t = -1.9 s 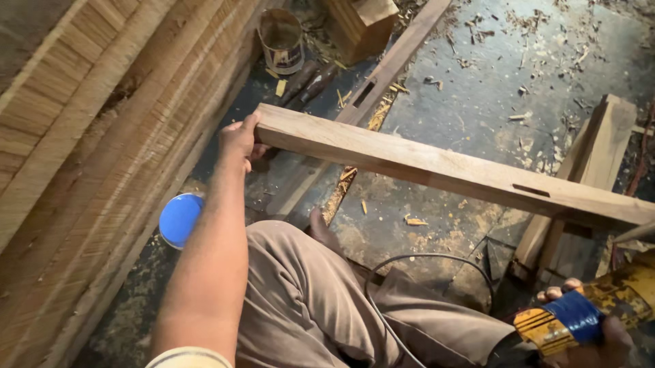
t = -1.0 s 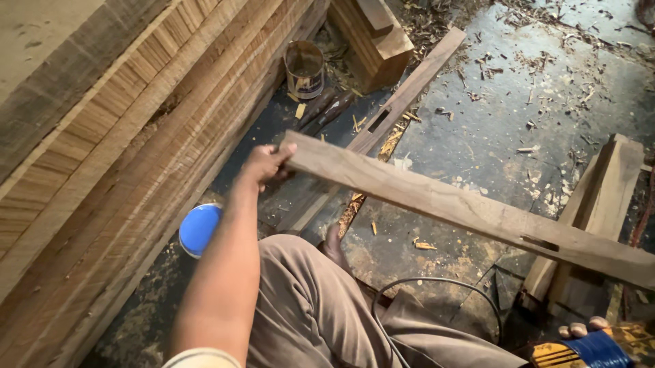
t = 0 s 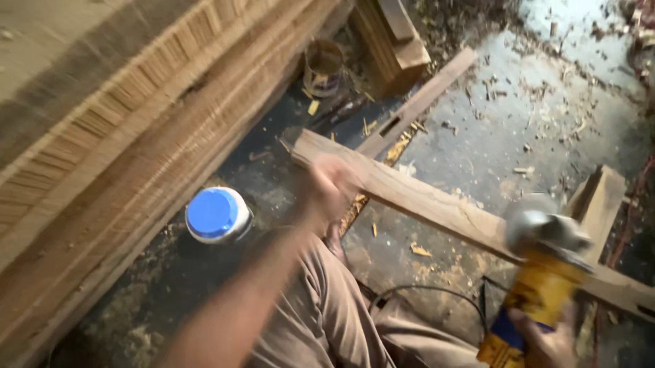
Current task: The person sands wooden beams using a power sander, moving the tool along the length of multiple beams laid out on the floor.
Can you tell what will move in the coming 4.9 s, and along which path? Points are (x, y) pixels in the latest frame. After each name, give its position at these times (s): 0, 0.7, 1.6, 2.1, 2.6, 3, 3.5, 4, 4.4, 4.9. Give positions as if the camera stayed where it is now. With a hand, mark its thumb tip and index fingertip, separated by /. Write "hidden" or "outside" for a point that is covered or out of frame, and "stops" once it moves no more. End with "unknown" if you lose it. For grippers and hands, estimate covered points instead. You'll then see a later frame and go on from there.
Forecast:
yellow and blue power sander: (540, 286) (366, 198) (372, 202) (393, 213) (445, 240) (354, 195) (358, 192) (376, 197) (385, 213) (407, 215)
left hand: (370, 196)/(352, 191) (375, 190)/(367, 189) (383, 193)/(367, 189) (398, 205)/(395, 200) (457, 231)/(451, 233) (358, 185)/(343, 185) (363, 180)/(349, 182) (382, 189)/(363, 188) (392, 207)/(389, 204) (415, 205)/(401, 204)
right hand: (511, 307)/(532, 279) (368, 227)/(379, 177) (379, 230)/(387, 185) (398, 235)/(410, 196) (450, 257)/(462, 225) (362, 214)/(368, 178) (367, 208)/(374, 174) (385, 219)/(391, 184) (394, 239)/(405, 198) (416, 232)/(421, 202)

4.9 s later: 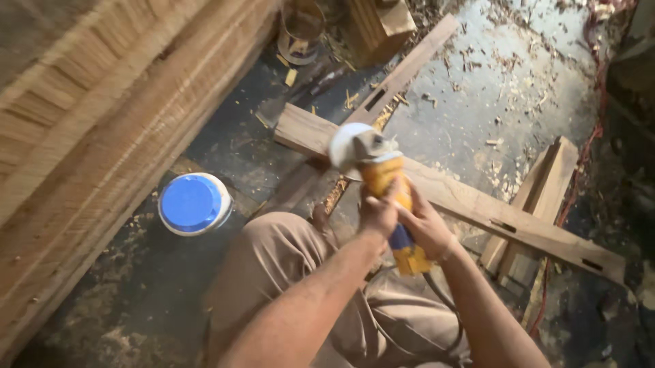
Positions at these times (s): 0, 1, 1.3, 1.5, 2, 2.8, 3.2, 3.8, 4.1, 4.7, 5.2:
yellow and blue power sander: (387, 189) (477, 256) (503, 277) (505, 280) (359, 169) (438, 222) (515, 269) (565, 305) (493, 259) (455, 236) (603, 313)
left hand: (395, 179)/(380, 179) (493, 249)/(489, 247) (519, 271)/(504, 287) (531, 275)/(503, 292) (366, 153)/(366, 162) (452, 214)/(448, 219) (533, 264)/(523, 279) (596, 307)/(539, 287) (512, 254)/(490, 272) (464, 228)/(452, 243) (636, 313)/(592, 308)
right hand: (397, 205)/(400, 177) (479, 274)/(491, 246) (508, 295)/(516, 270) (515, 298)/(520, 273) (370, 190)/(370, 162) (445, 243)/(449, 214) (520, 291)/(524, 264) (576, 315)/(572, 295) (501, 282)/(506, 256) (464, 258)/(469, 230) (612, 333)/(603, 309)

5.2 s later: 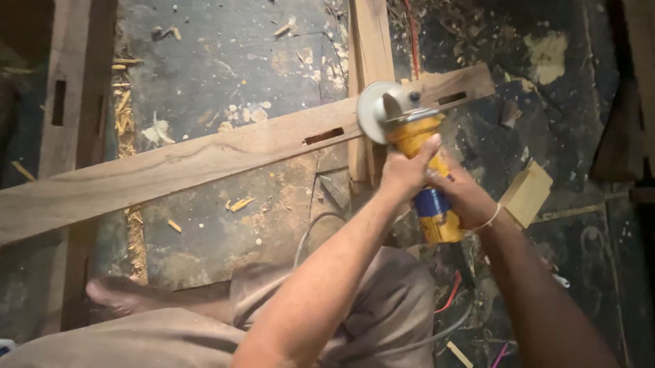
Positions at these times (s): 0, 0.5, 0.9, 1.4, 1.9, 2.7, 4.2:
yellow and blue power sander: (421, 153) (323, 165) (82, 214) (33, 237) (219, 192) (432, 146) (78, 197)
left hand: (436, 139)/(418, 149) (330, 152)/(346, 166) (44, 206)/(85, 195) outside/(35, 215) (209, 180)/(222, 174) (448, 135)/(443, 161) (64, 182)/(123, 189)
right hand: (429, 172)/(425, 146) (334, 186)/(329, 154) (93, 231)/(91, 199) (49, 257)/(42, 217) (234, 210)/(230, 174) (443, 166)/(433, 141) (74, 220)/(75, 188)

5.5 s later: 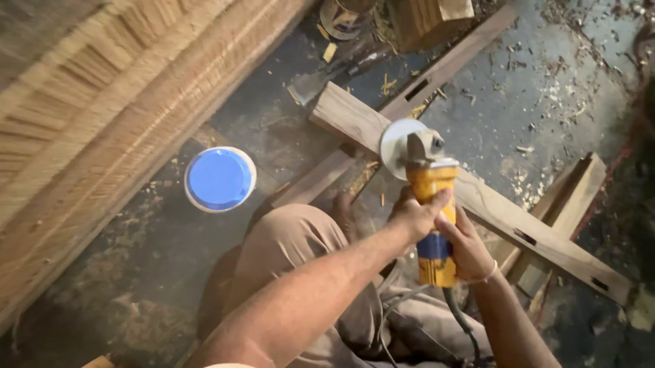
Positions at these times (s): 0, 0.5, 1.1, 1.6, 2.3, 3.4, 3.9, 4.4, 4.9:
yellow and blue power sander: (432, 194) (381, 172) (479, 250) (562, 315) (487, 235) (479, 260) (563, 328) (488, 254) (362, 153)
left hand: (452, 192)/(444, 191) (392, 166)/(384, 159) (500, 248)/(493, 247) (574, 315)/(536, 319) (478, 252)/(434, 230) (500, 265)/(491, 263) (590, 338)/(548, 345) (509, 257)/(486, 271) (372, 146)/(371, 165)
right hand: (441, 220)/(437, 195) (394, 196)/(391, 169) (485, 273)/(478, 252) (572, 334)/(553, 312) (487, 256)/(478, 239) (478, 287)/(487, 259) (564, 351)/(560, 329) (493, 275)/(490, 252) (366, 175)/(370, 147)

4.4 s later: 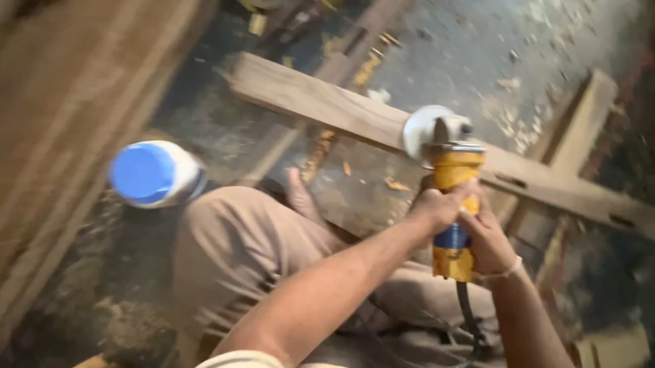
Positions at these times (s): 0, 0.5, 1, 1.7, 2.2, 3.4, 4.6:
yellow and blue power sander: (454, 186) (283, 114) (401, 166) (600, 253) outside outside (628, 271)
left hand: (474, 183)/(462, 204) (288, 104)/(306, 123) (416, 161)/(410, 162) (622, 262)/(596, 278) outside/(644, 289) outside outside/(641, 275)
right hand: (458, 207)/(457, 183) (288, 136)/(292, 105) (408, 193)/(417, 159) (604, 281)/(617, 248) outside outside (618, 306)/(629, 278)

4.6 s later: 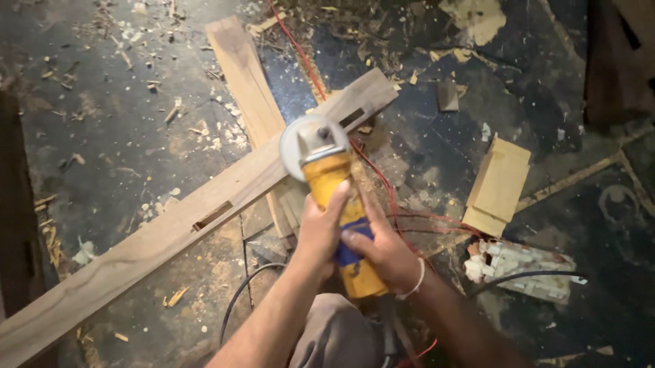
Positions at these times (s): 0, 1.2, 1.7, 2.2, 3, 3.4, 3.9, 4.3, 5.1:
long wooden beam with slots: (133, 256) (133, 256) (133, 256) (145, 237) (110, 276) stops
yellow and blue power sander: (333, 196) (284, 206) (321, 183) (286, 198) (348, 178) (323, 189) (353, 186) (305, 212) (134, 323)
left hand: (344, 184)/(350, 182) (285, 196)/(290, 188) (282, 218)/(281, 217) (143, 268)/(115, 229) (358, 173)/(363, 167) (337, 189)/(333, 176) (363, 187)/(357, 176) (315, 212)/(305, 193) (148, 322)/(171, 300)
right hand: (347, 235)/(358, 183) (293, 241)/(306, 189) (316, 218)/(324, 182) (289, 244)/(303, 184) (346, 207)/(362, 162) (327, 232)/(347, 186) (350, 223)/(357, 195) (313, 245)/(330, 202) (160, 364)/(169, 289)

